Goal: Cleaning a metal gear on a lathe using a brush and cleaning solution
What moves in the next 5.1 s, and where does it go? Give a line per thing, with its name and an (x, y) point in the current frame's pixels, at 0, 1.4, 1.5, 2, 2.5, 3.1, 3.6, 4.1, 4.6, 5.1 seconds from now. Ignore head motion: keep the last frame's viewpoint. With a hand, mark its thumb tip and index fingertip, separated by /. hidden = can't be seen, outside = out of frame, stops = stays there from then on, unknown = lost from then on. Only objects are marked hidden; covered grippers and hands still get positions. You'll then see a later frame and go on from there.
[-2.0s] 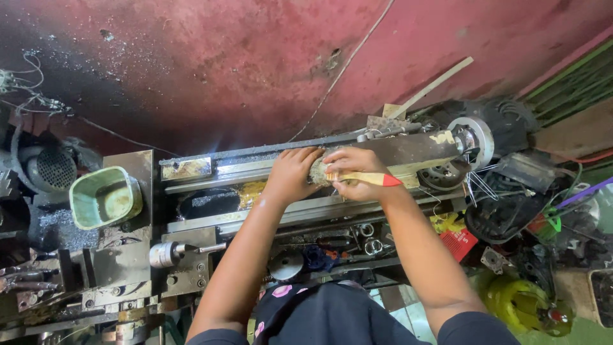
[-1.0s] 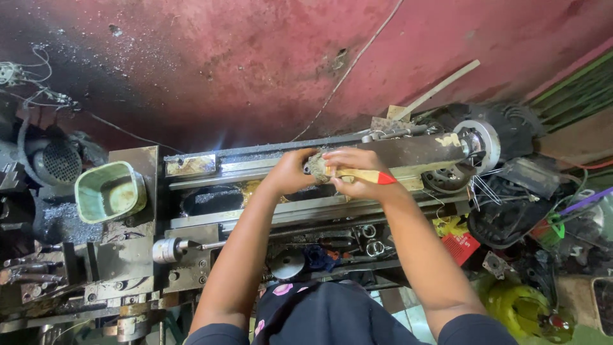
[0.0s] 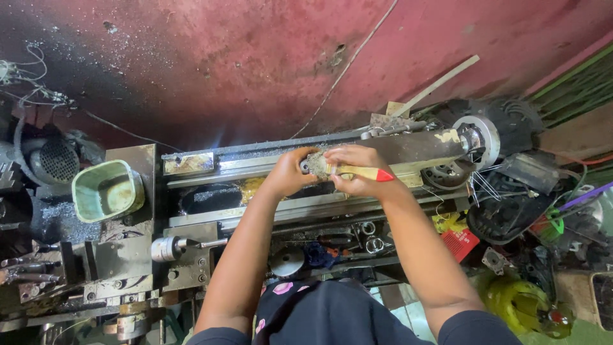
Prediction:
wooden paintbrush with red-tipped handle: (351, 171) (353, 164) (359, 160) (346, 167) (352, 159) (349, 167) (351, 159) stops
right hand: (330, 177)/(329, 165) (333, 168)/(342, 162) (336, 161)/(344, 156) (325, 170)/(332, 162) (329, 156)/(335, 148) (325, 170)/(334, 162) (325, 162)/(332, 151) (324, 167)/(331, 158) (326, 161)/(332, 151) (329, 164)/(336, 156)

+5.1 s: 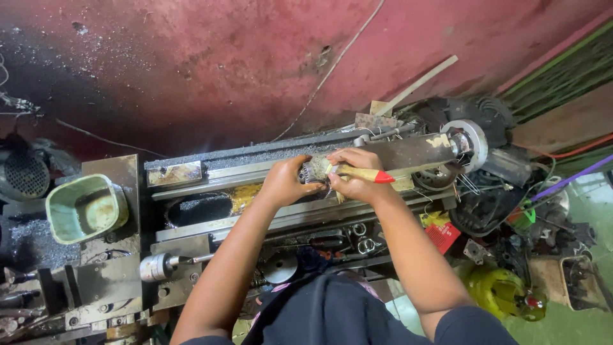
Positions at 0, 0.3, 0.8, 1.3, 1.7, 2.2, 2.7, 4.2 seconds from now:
wooden paintbrush with red-tipped handle: (351, 172) (358, 167) (347, 172) (359, 169) (349, 180) (365, 180) (360, 181) (347, 164)
right hand: (328, 175)/(333, 166) (333, 170)/(338, 162) (327, 179)/(328, 167) (332, 171)/(337, 164) (329, 186)/(331, 176) (341, 176)/(338, 175) (336, 180)/(334, 177) (328, 171)/(323, 166)

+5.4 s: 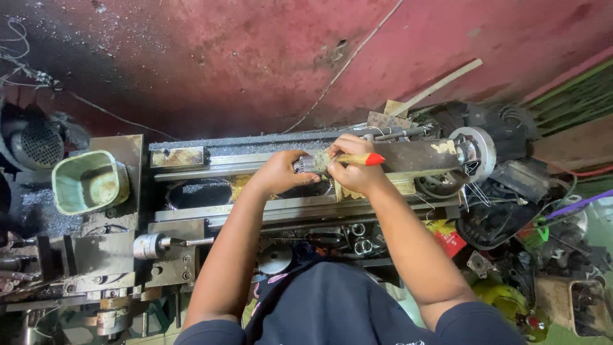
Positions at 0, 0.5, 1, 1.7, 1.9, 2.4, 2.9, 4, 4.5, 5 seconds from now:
wooden paintbrush with red-tipped handle: (351, 159) (346, 179) (350, 190) (350, 194) (366, 181) (342, 160) (347, 160) (339, 173) (352, 160) (338, 164)
left hand: (315, 178)/(309, 158) (322, 183)/(316, 146) (314, 164)/(315, 161) (314, 166)/(317, 163) (314, 167)/(312, 161) (318, 183)/(309, 165) (321, 180)/(309, 149) (325, 183)/(313, 154) (320, 181)/(309, 164) (317, 185)/(306, 159)
right hand: (331, 161)/(333, 161) (329, 175)/(328, 167) (330, 194)/(331, 189) (331, 190)/(328, 190) (341, 176)/(343, 178) (322, 163)/(321, 155) (331, 156)/(327, 152) (320, 173)/(317, 164) (331, 155)/(333, 155) (319, 162)/(319, 161)

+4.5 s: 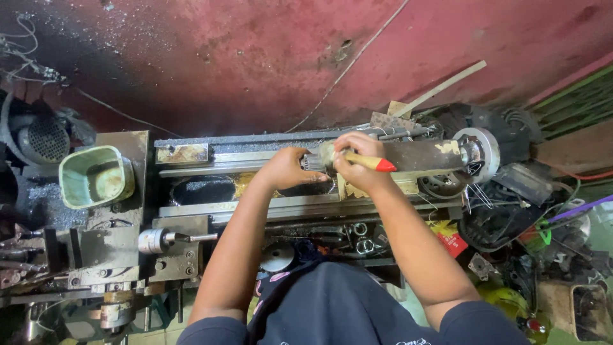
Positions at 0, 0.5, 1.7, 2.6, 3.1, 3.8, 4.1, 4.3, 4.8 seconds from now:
wooden paintbrush with red-tipped handle: (356, 159) (342, 163) (366, 168) (348, 175) (331, 175) (356, 159) (351, 177) (361, 177) (358, 155)
toothed metal drill chuck (gear): (313, 163) (308, 164) (312, 168) (311, 169) (300, 167) (311, 168) (312, 166) (316, 165) (313, 160)
left hand: (324, 179)/(313, 162) (320, 184)/(310, 158) (312, 200)/(311, 188) (315, 186)/(319, 152) (320, 183)/(317, 156) (318, 186)/(311, 149) (323, 187)/(320, 145) (330, 176)/(321, 148) (325, 170)/(316, 160)
right hand: (336, 154)/(337, 154) (323, 161)/(324, 159) (346, 160)/(345, 167) (327, 172)/(328, 174) (309, 174)/(310, 171) (332, 153)/(333, 152) (330, 173)/(333, 172) (335, 168)/(341, 174) (332, 144)/(335, 148)

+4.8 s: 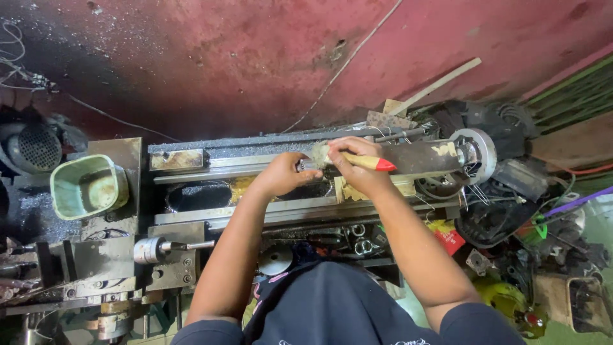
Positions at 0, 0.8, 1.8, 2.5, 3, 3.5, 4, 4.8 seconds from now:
wooden paintbrush with red-tipped handle: (354, 160) (360, 162) (350, 158) (350, 163) (341, 169) (342, 164) (358, 165) (362, 161)
left hand: (321, 175)/(312, 164) (315, 190)/(311, 156) (314, 170)/(309, 161) (318, 185)/(309, 152) (314, 176)/(305, 160) (318, 183)/(307, 156) stops
right hand: (328, 149)/(331, 154) (335, 150)/(339, 158) (327, 160)/(329, 150) (329, 163)/(331, 159) (324, 173)/(326, 164) (327, 164)/(328, 156) (335, 161)/(338, 162) (339, 156)/(336, 161)

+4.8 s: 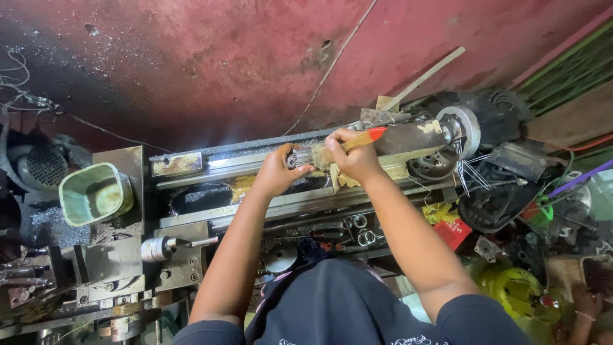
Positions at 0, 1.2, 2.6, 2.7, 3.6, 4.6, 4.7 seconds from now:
right hand: (328, 140)/(326, 146) (317, 146)/(319, 144) (333, 134)/(331, 140) (335, 128)/(336, 134) (326, 135)/(325, 142) (328, 135)/(330, 144) (328, 129)/(328, 139)

